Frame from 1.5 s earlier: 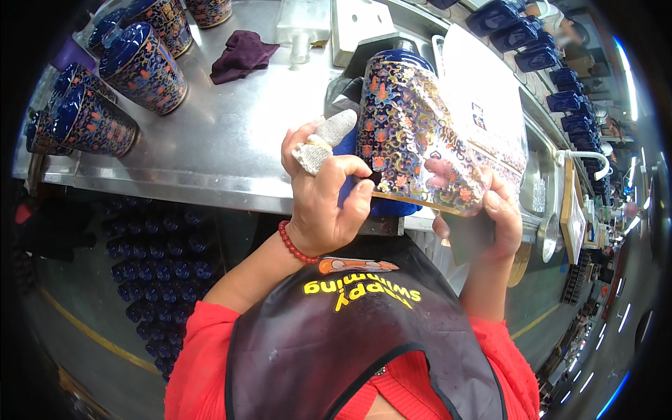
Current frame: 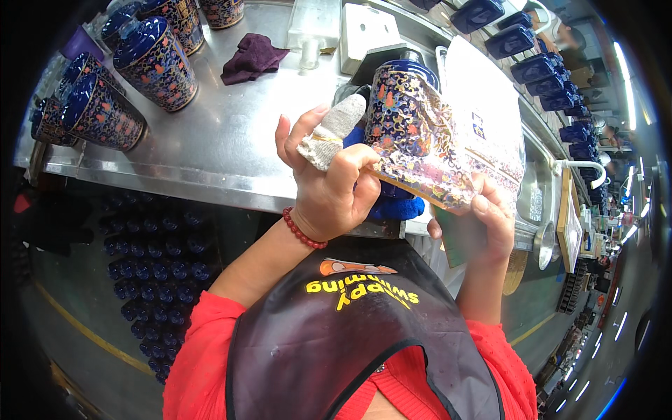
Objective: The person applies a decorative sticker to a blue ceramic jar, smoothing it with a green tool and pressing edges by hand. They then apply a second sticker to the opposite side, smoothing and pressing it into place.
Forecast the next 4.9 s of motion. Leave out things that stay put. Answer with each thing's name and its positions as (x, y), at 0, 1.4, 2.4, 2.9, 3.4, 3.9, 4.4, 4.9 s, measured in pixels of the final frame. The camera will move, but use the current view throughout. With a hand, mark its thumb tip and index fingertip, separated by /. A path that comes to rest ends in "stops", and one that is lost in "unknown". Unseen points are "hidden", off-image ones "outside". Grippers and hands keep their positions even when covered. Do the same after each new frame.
flat green smoothing tool: (458, 235) (462, 230) (451, 216) (459, 185) (465, 184) (481, 142) (487, 138) (491, 125)
left hand: (367, 166)/(366, 156) (349, 195)/(368, 184) (412, 68)/(409, 67) (457, 114)/(443, 112) (450, 122)/(447, 112) (465, 114)/(468, 94) (453, 102)/(457, 93) (458, 96)/(463, 88)
right hand: (481, 199)/(474, 194) (474, 198)/(469, 194) (464, 202)/(446, 189) (438, 231)/(440, 210) (447, 230)/(449, 210) (454, 137)/(456, 124) (456, 135)/(464, 119) (464, 111)/(467, 104)

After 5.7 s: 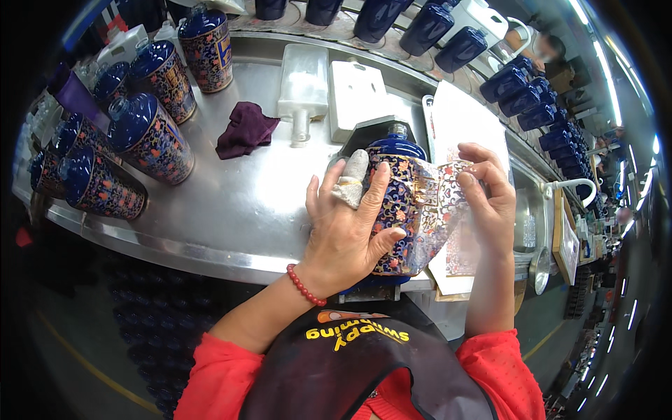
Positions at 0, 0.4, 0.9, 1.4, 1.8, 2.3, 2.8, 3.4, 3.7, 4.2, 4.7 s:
left hand: (405, 237)/(383, 169) (410, 224)/(392, 159) (413, 220)/(393, 152) (416, 218)/(396, 149) (414, 220)/(389, 145) (411, 230)/(390, 147) (415, 237)/(393, 151) (415, 237)/(389, 148) (420, 245)/(390, 158) stops

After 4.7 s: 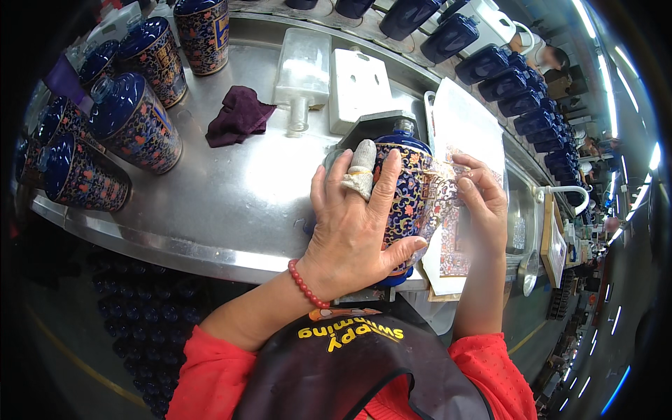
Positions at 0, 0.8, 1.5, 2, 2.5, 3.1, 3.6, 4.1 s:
floral patterned sticker: (420, 199) (408, 206) (405, 206) (408, 204) (408, 203) (409, 203) (407, 209) (404, 209)
flat green smoothing tool: hidden (440, 232) (439, 238) (448, 264) (448, 266) hidden hidden hidden
left hand: (421, 247)/(394, 154) (392, 277)/(363, 178) (377, 264)/(352, 176) (373, 301)/(380, 261) (369, 296)/(371, 254) (387, 265)/(376, 206) (403, 214)/(391, 151) (401, 211)/(386, 148)
right hand: (460, 180)/(456, 184) (442, 189)/(419, 194) (417, 245)/(414, 229) (445, 229)/(435, 232) (441, 238)/(433, 233) (423, 241)/(431, 243) (442, 202)/(442, 172) (425, 195)/(427, 155)

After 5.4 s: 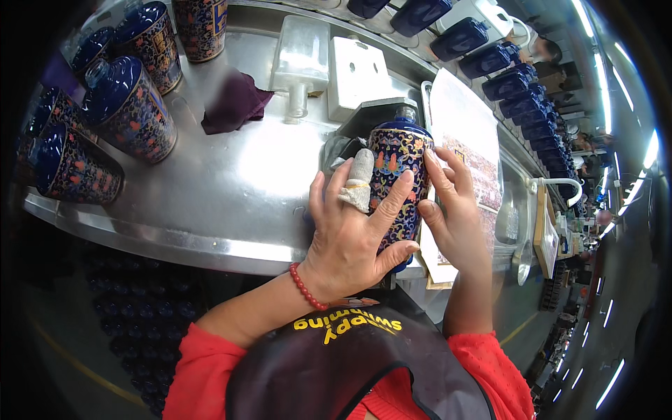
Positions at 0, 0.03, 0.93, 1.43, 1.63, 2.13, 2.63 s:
left hand: (416, 248)/(411, 179) (415, 248)/(411, 179) (415, 244)/(413, 176) (414, 246)/(409, 174) (414, 246)/(409, 174) (414, 246)/(411, 183) (402, 258)/(401, 203)

